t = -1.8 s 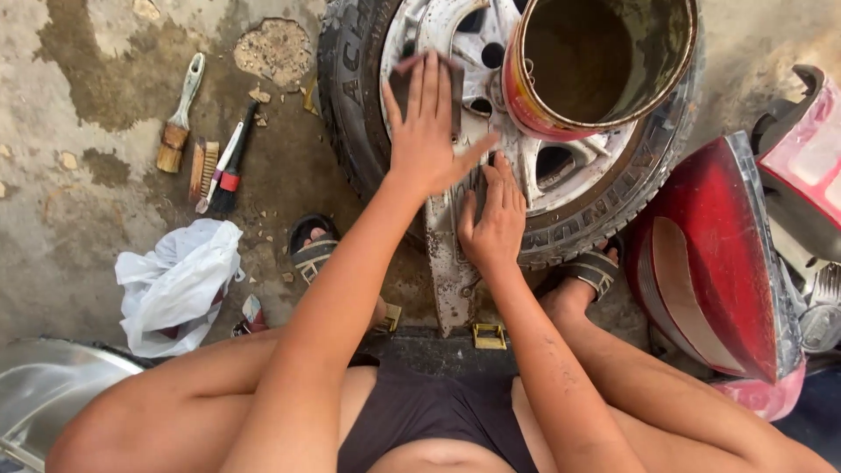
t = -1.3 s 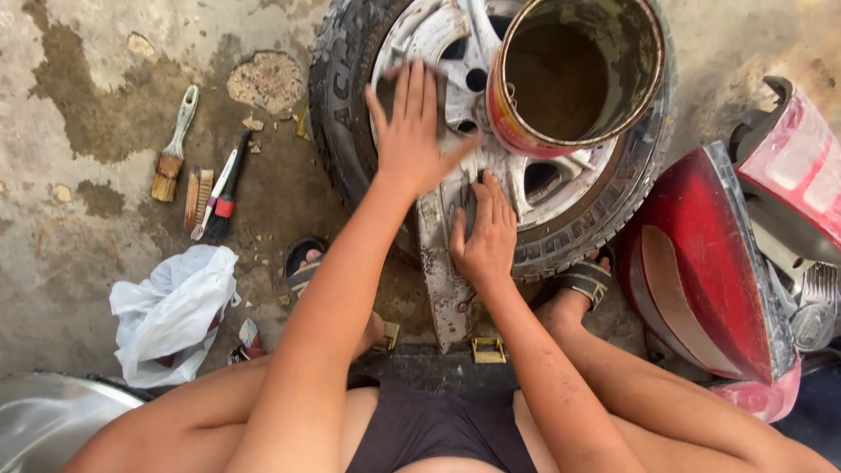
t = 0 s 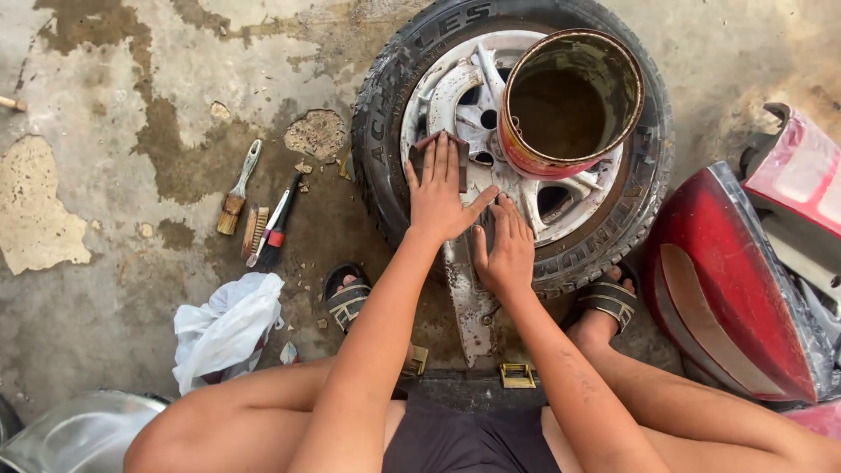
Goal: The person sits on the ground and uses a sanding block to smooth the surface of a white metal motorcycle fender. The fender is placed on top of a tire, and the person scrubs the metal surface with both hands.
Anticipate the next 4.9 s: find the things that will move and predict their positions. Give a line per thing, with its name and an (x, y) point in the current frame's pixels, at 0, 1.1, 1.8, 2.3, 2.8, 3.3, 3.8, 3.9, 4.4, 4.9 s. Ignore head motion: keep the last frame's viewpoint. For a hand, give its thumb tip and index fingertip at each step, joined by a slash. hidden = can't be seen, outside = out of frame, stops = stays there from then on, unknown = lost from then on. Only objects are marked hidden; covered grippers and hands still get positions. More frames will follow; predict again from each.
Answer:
dark reddish-brown sanding block: (439, 163) (440, 210) (433, 95) (439, 231) (442, 227) (428, 94) (429, 180) (434, 206) (439, 233) (433, 190)
left hand: (495, 191)/(453, 144) (500, 232)/(453, 186) (491, 97)/(439, 70) (493, 264)/(456, 213) (494, 245)/(457, 204) (486, 90)/(433, 67) (491, 197)/(441, 159) (499, 231)/(449, 187) (500, 263)/(454, 218) (504, 213)/(446, 173)
right hand: (475, 226)/(490, 207) (506, 214)/(504, 206) (494, 206)/(496, 206) (488, 210)/(494, 209) (490, 211)/(495, 210) (492, 209)/(495, 214) (489, 208)/(494, 212) (488, 214)/(495, 215) (533, 145)/(544, 157) (536, 122)/(555, 118)

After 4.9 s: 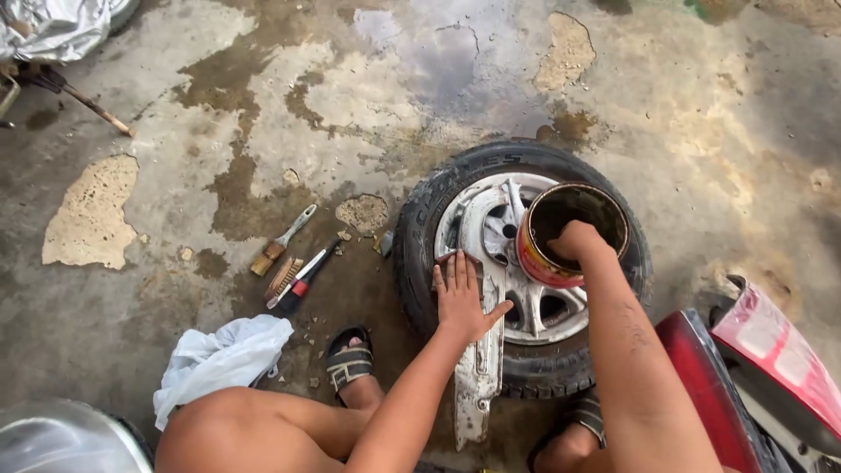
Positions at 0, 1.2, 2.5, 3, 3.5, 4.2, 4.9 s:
dark reddish-brown sanding block: (457, 273) (456, 311) (463, 269) (458, 356) (461, 268) (467, 239) (460, 316)
left hand: (514, 304)/(469, 263) (504, 350)/(471, 299) (505, 293)/(478, 258) (500, 389)/(472, 344) (503, 281)/(472, 256) (520, 263)/(482, 223) (514, 357)/(477, 303)
right hand: (546, 242)/(561, 243) (473, 255)/(472, 252) (489, 306)/(497, 280) (489, 303)/(493, 278) (495, 306)/(498, 282) (503, 304)/(503, 281) (493, 302)/(498, 279)

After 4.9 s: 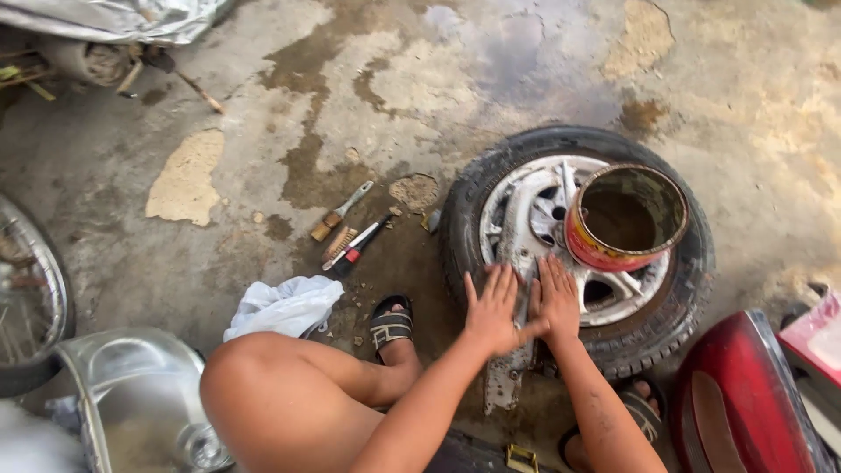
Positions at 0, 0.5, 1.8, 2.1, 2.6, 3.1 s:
dark reddish-brown sanding block: (498, 286) (522, 189) (515, 193) (510, 201) (493, 321) (492, 322)
left hand: (548, 328)/(516, 277) (570, 210)/(533, 178) (560, 210)/(523, 178) (550, 227)/(518, 192) (537, 370)/(507, 316) (532, 372)/(509, 317)

